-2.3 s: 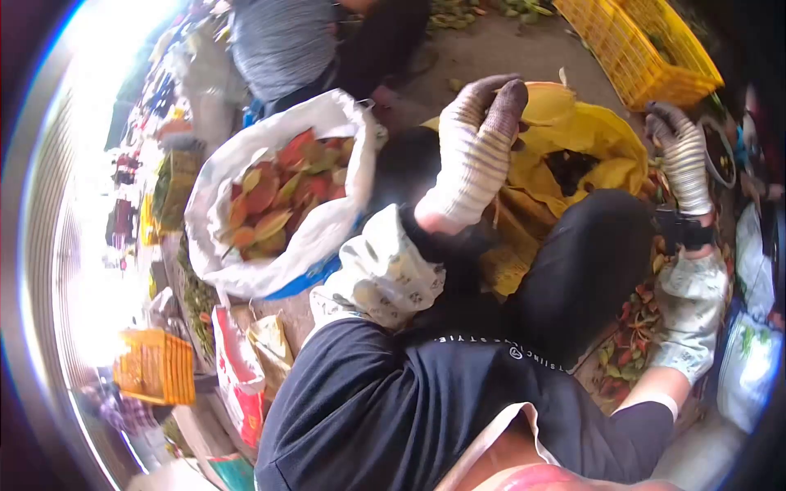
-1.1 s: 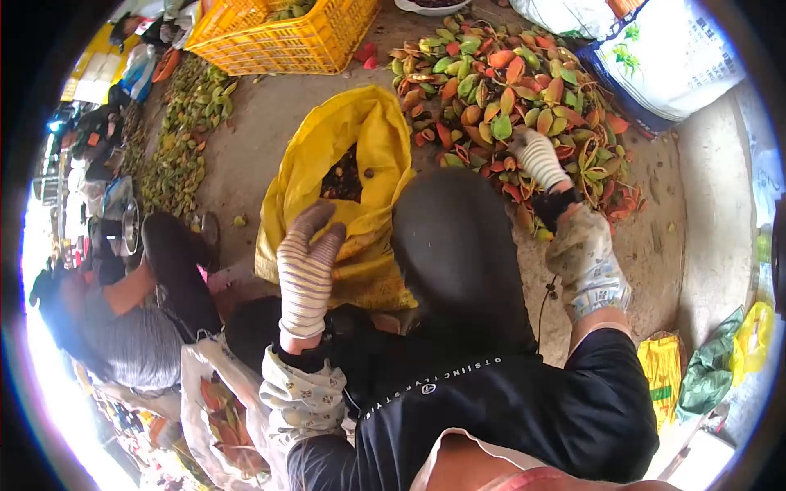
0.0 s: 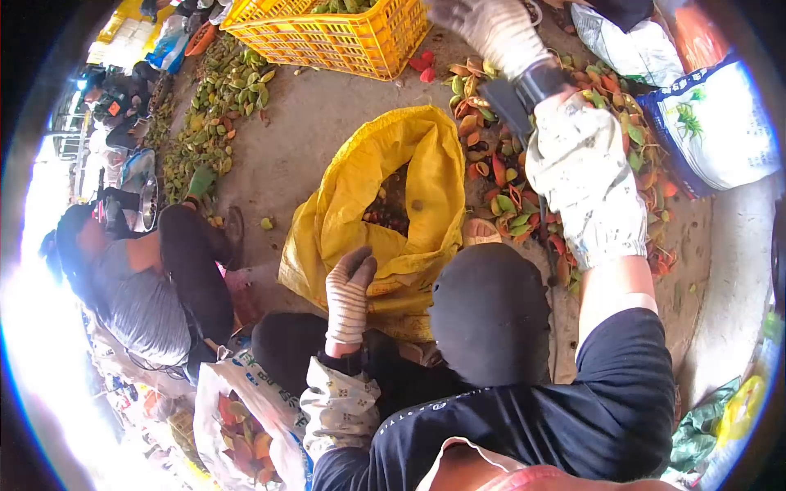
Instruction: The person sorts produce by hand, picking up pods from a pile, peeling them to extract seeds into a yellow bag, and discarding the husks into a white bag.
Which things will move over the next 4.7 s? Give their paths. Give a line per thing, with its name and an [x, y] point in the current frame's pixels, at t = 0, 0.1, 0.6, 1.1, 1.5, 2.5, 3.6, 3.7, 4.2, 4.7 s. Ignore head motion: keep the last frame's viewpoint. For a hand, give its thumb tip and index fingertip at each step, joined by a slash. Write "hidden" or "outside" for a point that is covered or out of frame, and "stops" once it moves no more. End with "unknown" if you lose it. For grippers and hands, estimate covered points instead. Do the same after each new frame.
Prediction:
large green pod: hidden hidden [517, 97] [497, 128] [393, 209] [361, 226] [370, 234] [368, 242] [374, 229] [383, 235]
left hand: [372, 261]/[371, 249] [368, 262]/[366, 252] [378, 256]/[378, 250] [386, 256]/[389, 249] [379, 214]/[391, 199] [357, 226]/[364, 228] [368, 234]/[367, 230] [377, 246]/[371, 237] [366, 226]/[374, 225] [377, 230]/[371, 226]
right hand: outside outside [523, 109]/[522, 106] [504, 129]/[507, 120] [401, 191]/[403, 216] [372, 239]/[365, 227] [386, 221]/[381, 215] [387, 221]/[378, 212] [393, 245]/[382, 243] [479, 147]/[477, 135]

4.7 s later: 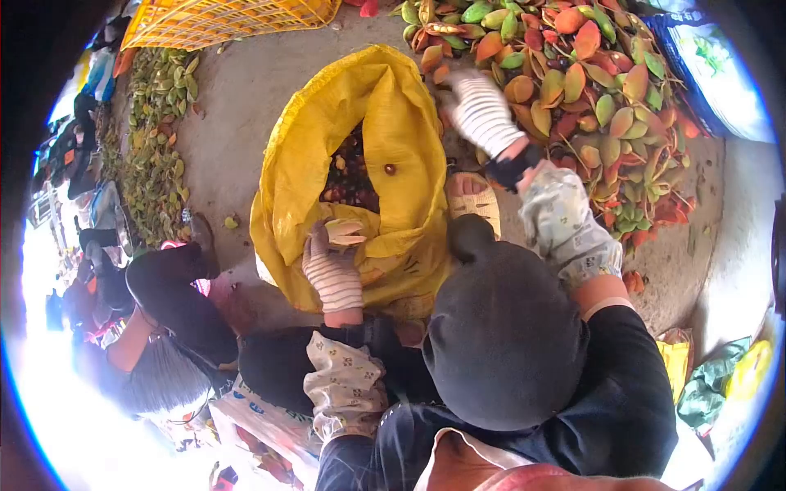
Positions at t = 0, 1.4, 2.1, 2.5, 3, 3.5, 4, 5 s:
orange pod husk: hidden [284, 303] [369, 248] [355, 240] [355, 238] [417, 239] [354, 222] [379, 231]
left hand: [333, 229]/[328, 220] [274, 373]/[246, 327] [379, 256]/[360, 237] [368, 239]/[346, 225] [371, 236]/[347, 223] [423, 246]/[410, 216] [370, 222]/[358, 211] [388, 233]/[378, 234]
right hand: [448, 91]/[443, 74] [287, 292]/[284, 273] [367, 140]/[361, 125] [443, 86]/[444, 61] [449, 96]/[442, 85] [372, 98]/[366, 78] [456, 127]/[454, 118] [402, 145]/[399, 122]

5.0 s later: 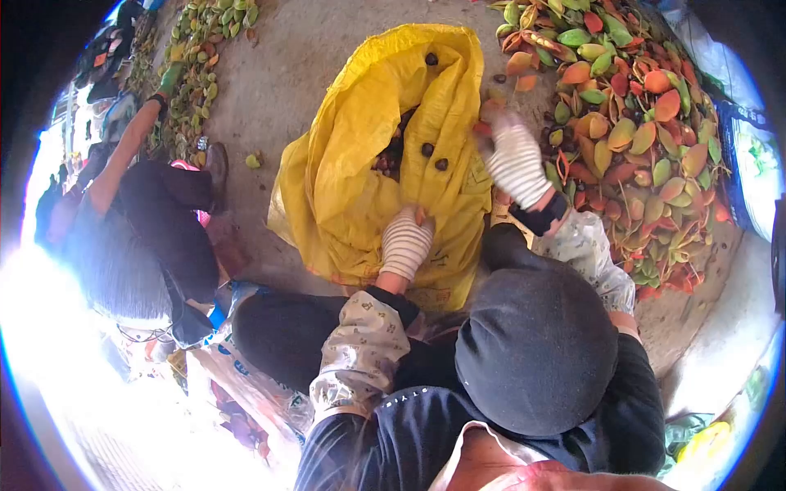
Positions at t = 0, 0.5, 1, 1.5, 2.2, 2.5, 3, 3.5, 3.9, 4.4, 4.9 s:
orange pod husk: [420, 215] [436, 224] [390, 206] [407, 243] [392, 234] [403, 227] [401, 245] [395, 238] [405, 234] stops
yellow-brown pod cluster: hidden hidden hidden [510, 128] [365, 170] [377, 171] [391, 178] [400, 204] [397, 202] stops
left hand: [429, 219]/[418, 217] [449, 232]/[436, 219] [406, 202]/[399, 196] [405, 200]/[400, 195] [374, 188]/[382, 186] [380, 186]/[383, 182] [399, 193]/[400, 190] [387, 183]/[392, 179] [388, 190]/[389, 188] [381, 194]/[384, 195] [376, 194]/[374, 192]
right hand: [478, 138]/[483, 115] [452, 175]/[442, 156] [501, 128]/[502, 116] [511, 126]/[520, 111] [382, 178]/[379, 174] [383, 162]/[384, 170] [391, 176]/[392, 161] [394, 197]/[386, 175] [398, 186]/[399, 174] [392, 179]/[396, 169] [421, 221]/[410, 199]

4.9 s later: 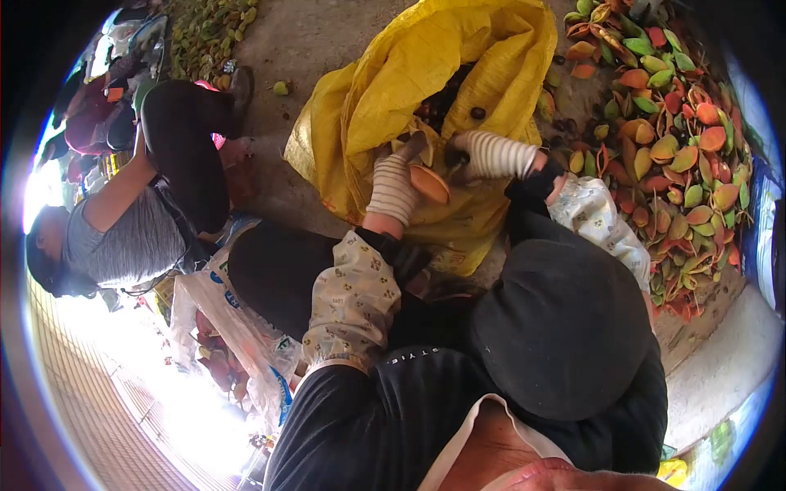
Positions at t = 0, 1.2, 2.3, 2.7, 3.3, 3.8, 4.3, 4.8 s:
orange pod husk: [429, 184] [439, 186] [260, 409] [227, 435] hidden hidden hidden hidden
yellow-brown pod cluster: [430, 150] [434, 151] [215, 404] [210, 435] hidden hidden hidden hidden
left hand: [413, 138]/[409, 137] [424, 137]/[415, 138] [191, 400]/[175, 374] [191, 444]/[184, 432] [250, 442]/[211, 399] [495, 204]/[488, 178] [490, 191]/[487, 171] [484, 160]/[475, 136]
right hand: [457, 175]/[448, 151] [434, 145]/[437, 149] [188, 418]/[178, 378] [220, 445]/[189, 418] [715, 235]/[706, 216] [621, 190]/[629, 177] [594, 152]/[596, 148] [467, 131]/[477, 129]

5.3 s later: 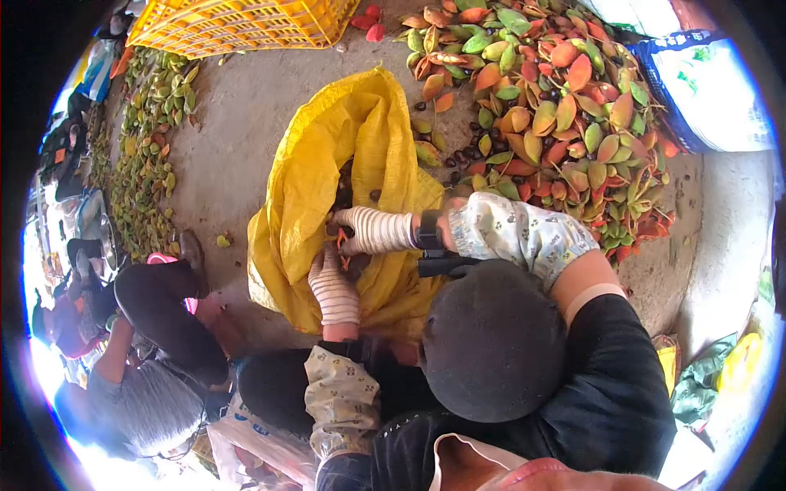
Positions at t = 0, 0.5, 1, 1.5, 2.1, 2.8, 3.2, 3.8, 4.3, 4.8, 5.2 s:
small red-orange pod: [343, 245] [345, 242] [339, 242] hidden hidden [341, 262] [347, 261] [351, 263] [354, 264] [345, 273] [344, 261]
yellow-green pod: [426, 153] [426, 153] [426, 153] [426, 153] [416, 156] [346, 239] [342, 236] [330, 238] [352, 248] [344, 258] [328, 236]
left hand: [358, 254]/[337, 231] [354, 256]/[349, 236] [325, 241]/[327, 234] [395, 233]/[390, 229] [376, 221]/[375, 220] [328, 242]/[321, 229] [343, 244]/[336, 221] [339, 242]/[329, 228] [339, 242]/[328, 238] [325, 248]/[319, 248] [318, 240]/[323, 227]
right hand: [340, 253]/[332, 234] [346, 234]/[336, 217] [369, 216]/[361, 209] [348, 203]/[345, 171] [420, 165]/[425, 139] [369, 216]/[366, 205] [356, 238]/[352, 225] [349, 242]/[344, 233] [341, 224]/[332, 216] [326, 211]/[315, 205] [336, 240]/[324, 225]

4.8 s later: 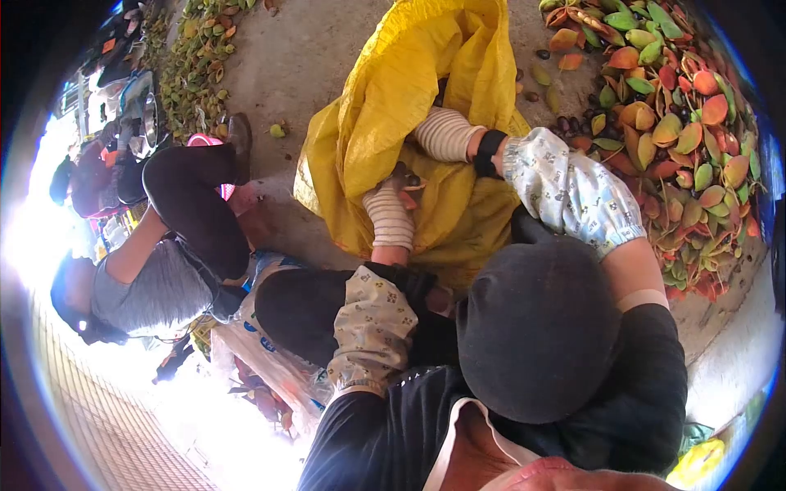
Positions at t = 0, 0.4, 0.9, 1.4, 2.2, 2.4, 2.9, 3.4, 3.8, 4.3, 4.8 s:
yellow woven bag: [411, 135] [411, 135] [411, 135] [411, 135] [411, 135] [411, 135] [411, 135] [411, 135] [422, 141] [421, 137] [424, 124]
small red-orange pod: [407, 199] [413, 188] [412, 198] [388, 193] [408, 201] [406, 202] [371, 219] [329, 241] [293, 261] [316, 253] [363, 240]
yellow-green pod: [410, 183] [404, 157] [410, 166] [392, 179] [417, 185] [415, 188] [411, 181] [311, 223] [282, 244] [308, 234] [365, 222]
left hand: [392, 166]/[386, 163] [390, 158]/[400, 144] [394, 163]/[413, 151] [369, 156]/[384, 149] [397, 165]/[403, 162] [397, 164]/[402, 160] [409, 160]/[404, 155] [324, 205]/[313, 196] [289, 235]/[272, 230] [302, 226]/[298, 214] [355, 205]/[356, 196]
right hand: [408, 128]/[396, 118] [412, 165]/[403, 144] [423, 203]/[401, 173] [441, 155]/[427, 120] [540, 93]/[543, 84] [525, 90]/[523, 77] [543, 57]/[541, 52] [376, 165]/[355, 151] [368, 171]/[363, 161] [367, 190]/[363, 185] [380, 186]/[374, 178]

